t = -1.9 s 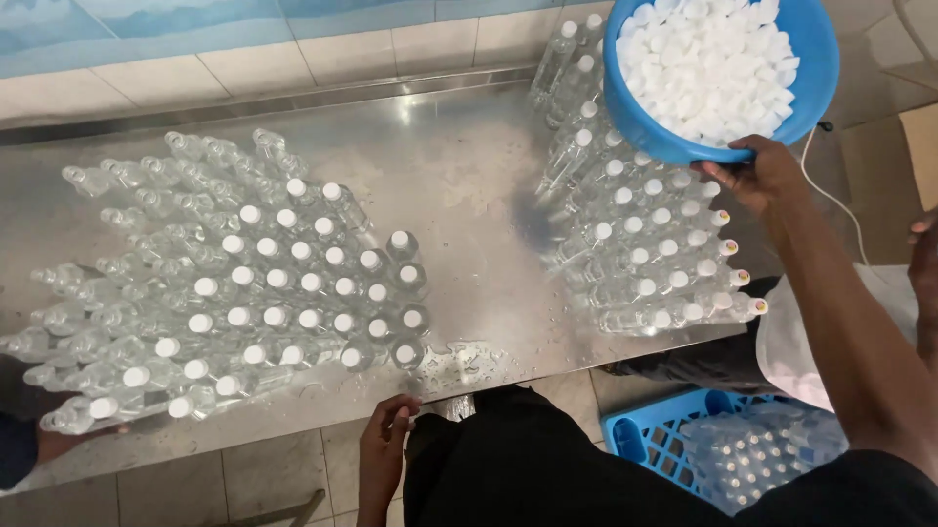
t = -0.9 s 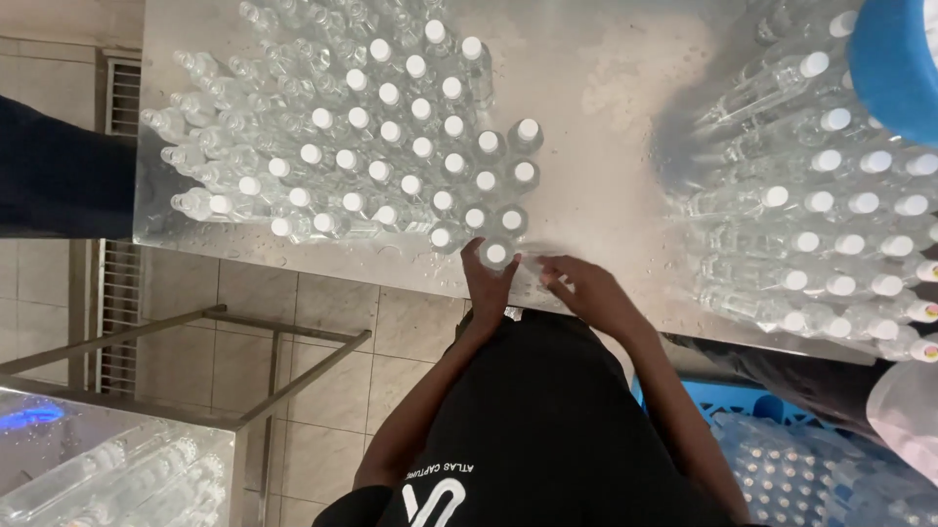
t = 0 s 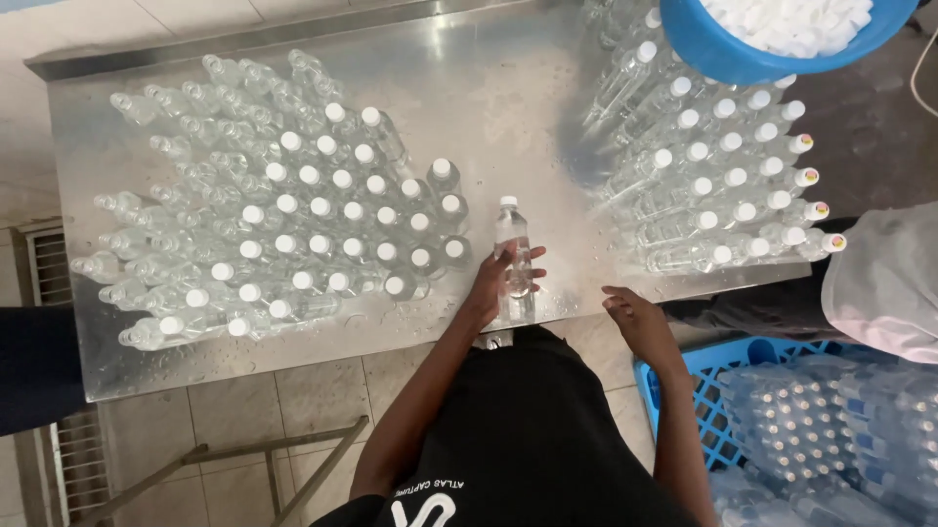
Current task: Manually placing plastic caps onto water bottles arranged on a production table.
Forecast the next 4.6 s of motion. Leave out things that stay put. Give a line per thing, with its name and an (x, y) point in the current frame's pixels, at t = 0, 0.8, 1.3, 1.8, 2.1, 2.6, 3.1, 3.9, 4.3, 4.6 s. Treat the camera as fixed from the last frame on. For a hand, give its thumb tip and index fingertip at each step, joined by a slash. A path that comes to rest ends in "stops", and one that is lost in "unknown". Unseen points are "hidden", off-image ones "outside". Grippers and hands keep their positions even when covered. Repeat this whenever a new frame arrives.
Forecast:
clear water bottle with white cap: (513, 256) (499, 247) (532, 260) (539, 274) (538, 293) (554, 291) (533, 229) (532, 280) (541, 277) (543, 300)
left hand: (513, 240)/(527, 239) (514, 258)/(500, 229) (549, 274)/(533, 239) (550, 311)/(547, 263) (543, 321)/(545, 288) (552, 321)/(549, 282) (568, 251)/(534, 222) (460, 217)/(445, 215) (478, 219)/(479, 209) (477, 230)/(457, 211)
right hand: (606, 304)/(599, 290) (544, 263)/(543, 254) (686, 141)/(675, 123) (590, 259)/(573, 231) (582, 282)/(583, 260) (599, 281)/(604, 278) (558, 284)/(571, 227) (584, 310)/(559, 267) (588, 286)/(561, 280) (556, 351)/(581, 297)

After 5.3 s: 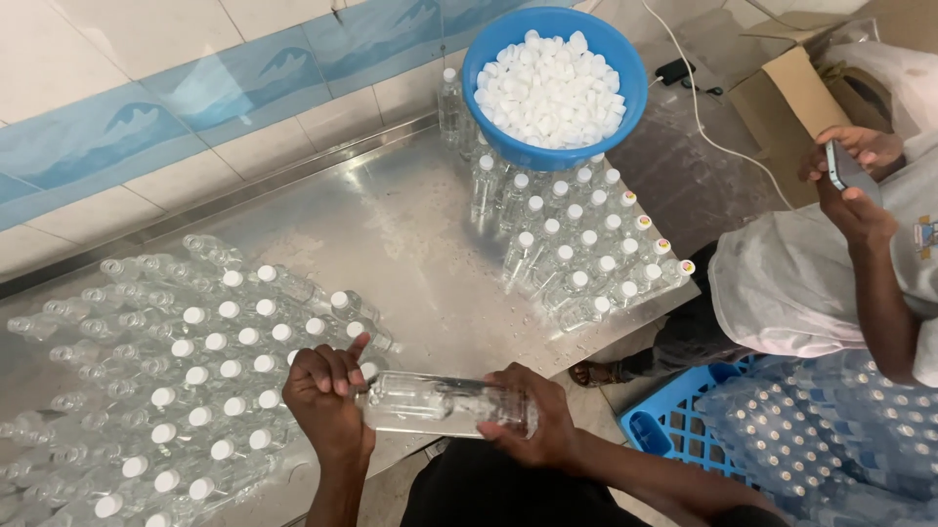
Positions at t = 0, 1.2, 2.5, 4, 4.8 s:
clear water bottle with white cap: (444, 405) hidden (423, 115) stops
clear water bottle with white cap: (364, 332) (364, 332) (364, 332) (426, 347) (416, 362)
left hand: (341, 376)/(331, 386) (482, 315)/(478, 299) (347, 458)/(351, 449) (367, 322)/(359, 312) (343, 324)/(335, 325)
right hand: (480, 421)/(488, 382) (447, 340)/(452, 315) (404, 315)/(383, 294) (424, 384)/(438, 331) (459, 373)/(455, 350)

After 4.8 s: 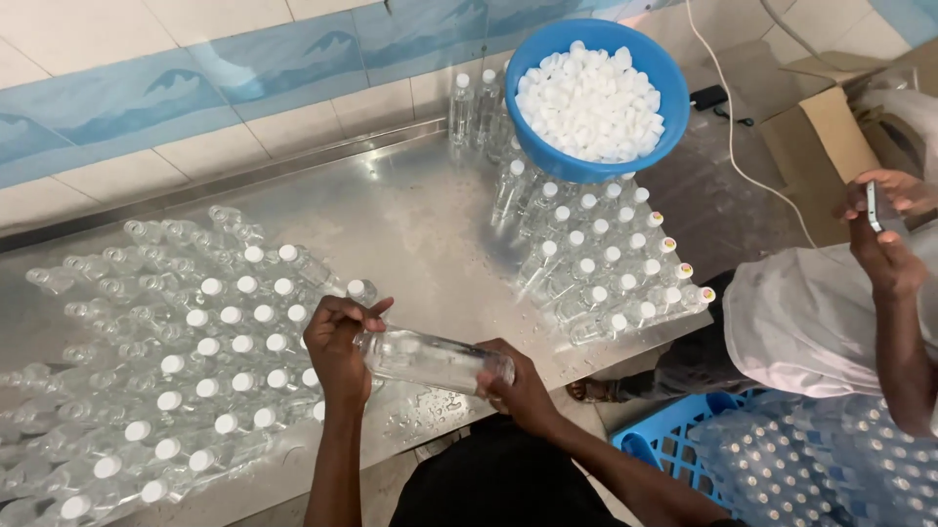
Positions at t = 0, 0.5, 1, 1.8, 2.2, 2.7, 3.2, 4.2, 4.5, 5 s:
clear water bottle with white cap: (435, 362) (454, 368) (441, 291) (429, 220) (474, 128) (474, 140) stops
clear water bottle with white cap: (363, 294) (363, 294) (363, 294) (363, 294) (363, 294) (363, 294) (361, 294) (441, 308) (431, 339) (430, 366)
left hand: (367, 314)/(360, 315) (367, 328)/(355, 334) (521, 398)/(511, 406) (405, 236)/(414, 207) (368, 456)/(371, 431) (358, 460)/(373, 436) (340, 456)/(360, 435) (350, 411)/(365, 390) (372, 281)/(369, 259) (366, 301)/(371, 270)
right hand: (477, 377)/(473, 354) (506, 395)/(515, 349) (489, 326)/(487, 336) (424, 226)/(434, 190) (462, 121)/(489, 94) (480, 128)/(496, 84) (362, 318)/(365, 287) (450, 328)/(453, 303) (436, 366)/(450, 310) (451, 357)/(424, 358)

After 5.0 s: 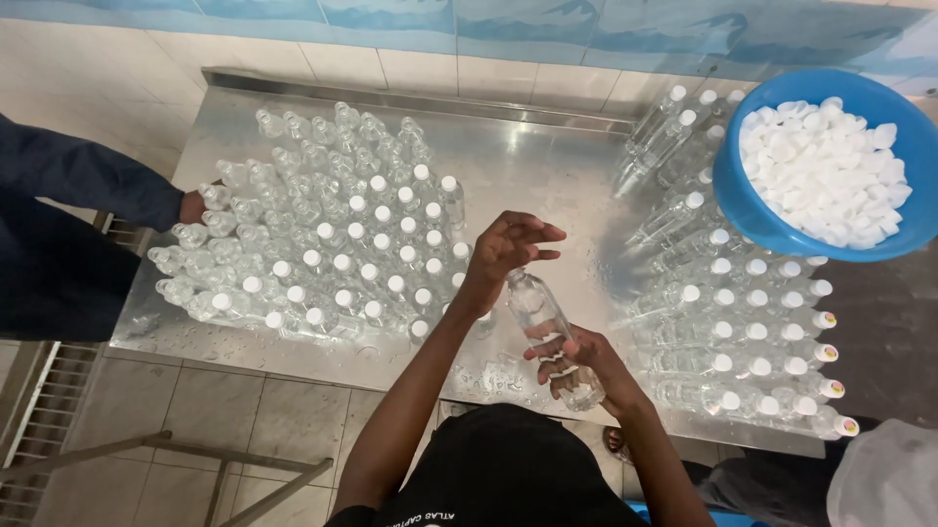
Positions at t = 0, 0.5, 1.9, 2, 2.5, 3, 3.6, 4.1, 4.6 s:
clear water bottle with white cap: (553, 337) (567, 330) (585, 316) (585, 315) (602, 338) (613, 348) hidden hidden (597, 210)
left hand: (523, 252)/(538, 227) (526, 253)/(527, 252) (535, 244)/(521, 241) (546, 248)/(538, 253) (541, 250)/(532, 245) (578, 284)/(586, 321) (717, 491)/(754, 503) (670, 308)/(674, 324) (518, 288)/(525, 272)
right hand: (569, 339)/(533, 328) (599, 332)/(544, 348) (586, 369)/(627, 326) (603, 349)/(606, 336) (592, 396)/(639, 359) (638, 352)/(612, 370) (710, 347)/(651, 362) (617, 344)/(616, 317) (584, 216)/(616, 195)

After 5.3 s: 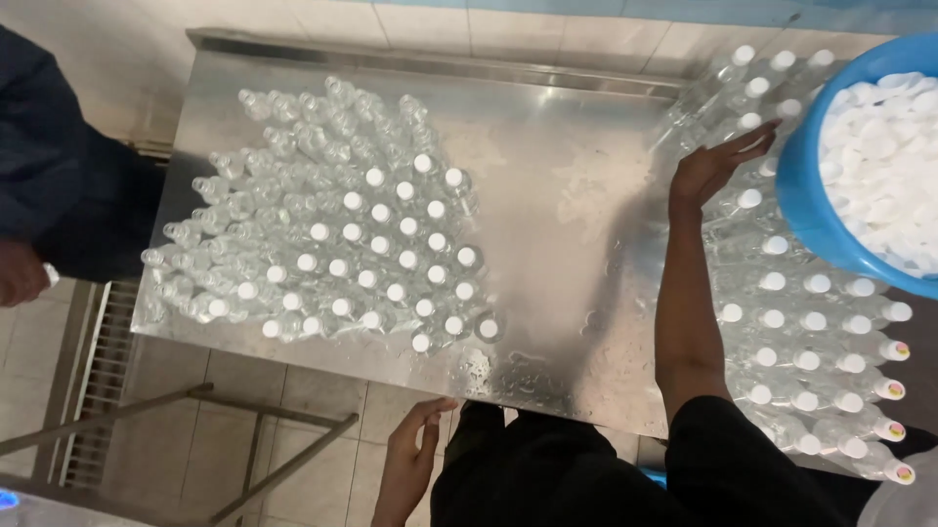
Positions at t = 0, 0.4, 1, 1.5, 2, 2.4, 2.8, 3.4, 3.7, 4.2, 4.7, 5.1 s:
clear water bottle with white cap: (488, 328) (493, 330) (567, 302) (552, 324) (531, 387) (541, 392) (546, 398) (536, 367) (537, 378) (585, 438) (633, 476) (655, 331)
left hand: (435, 411)/(456, 401) (442, 397)/(466, 388) (437, 401)/(459, 398) (475, 355)/(493, 340) (517, 292)/(542, 276) (509, 285)/(529, 245) (514, 290)/(513, 270) (486, 274)/(474, 272) (490, 281)/(480, 293) (491, 316)/(488, 335) outside (697, 410)/(663, 426)
right hand: (729, 152)/(763, 118) (493, 358)/(501, 303) (567, 302)/(559, 302) (545, 343)/(559, 321) (532, 383)/(533, 364) (560, 376)/(524, 362) (569, 364)/(505, 383) (553, 396)/(585, 351) (594, 382)/(564, 375) (608, 460)/(650, 442) (585, 397)/(585, 421) (612, 367)/(616, 352)

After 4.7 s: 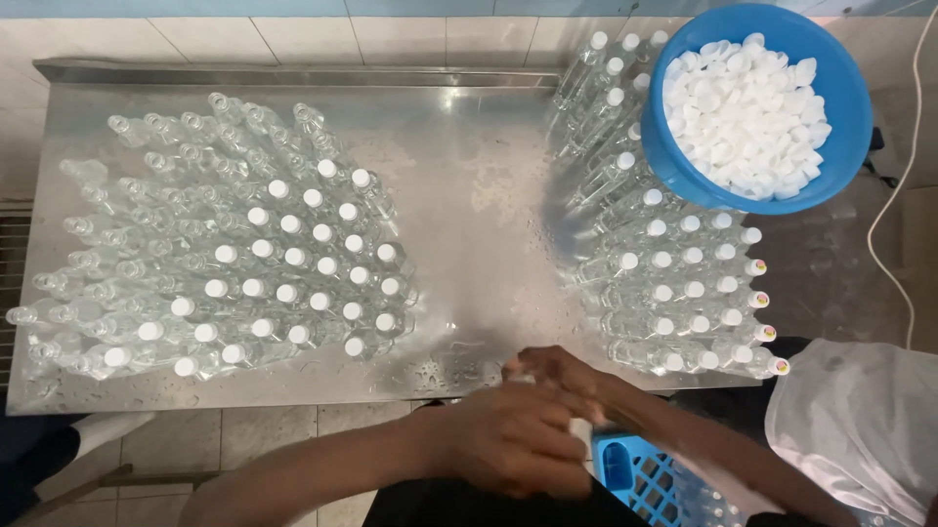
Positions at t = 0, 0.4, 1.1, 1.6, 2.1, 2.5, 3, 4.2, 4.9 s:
clear water bottle with white cap: (550, 405) (554, 283) (559, 157) (564, 159) stops
clear water bottle with white cap: (391, 261) (391, 261) (391, 261) (391, 261) (387, 257) (459, 240) (488, 278) (469, 360) (469, 318)
left hand: (580, 485)/(571, 482) (592, 333)/(569, 356) (409, 335)/(420, 310) (365, 399)/(384, 377) (364, 411)/(386, 390) (366, 410)/(388, 391) (395, 397)/(418, 385) (444, 268)/(452, 237) (461, 256)/(455, 239)
right hand: (511, 359)/(515, 381) (527, 324)/(530, 311) (547, 157)/(570, 123) (581, 147)/(568, 125) (397, 276)/(379, 247) (461, 242)/(452, 229) (482, 273)/(485, 280) (483, 338)/(447, 340) (463, 341)/(486, 302)

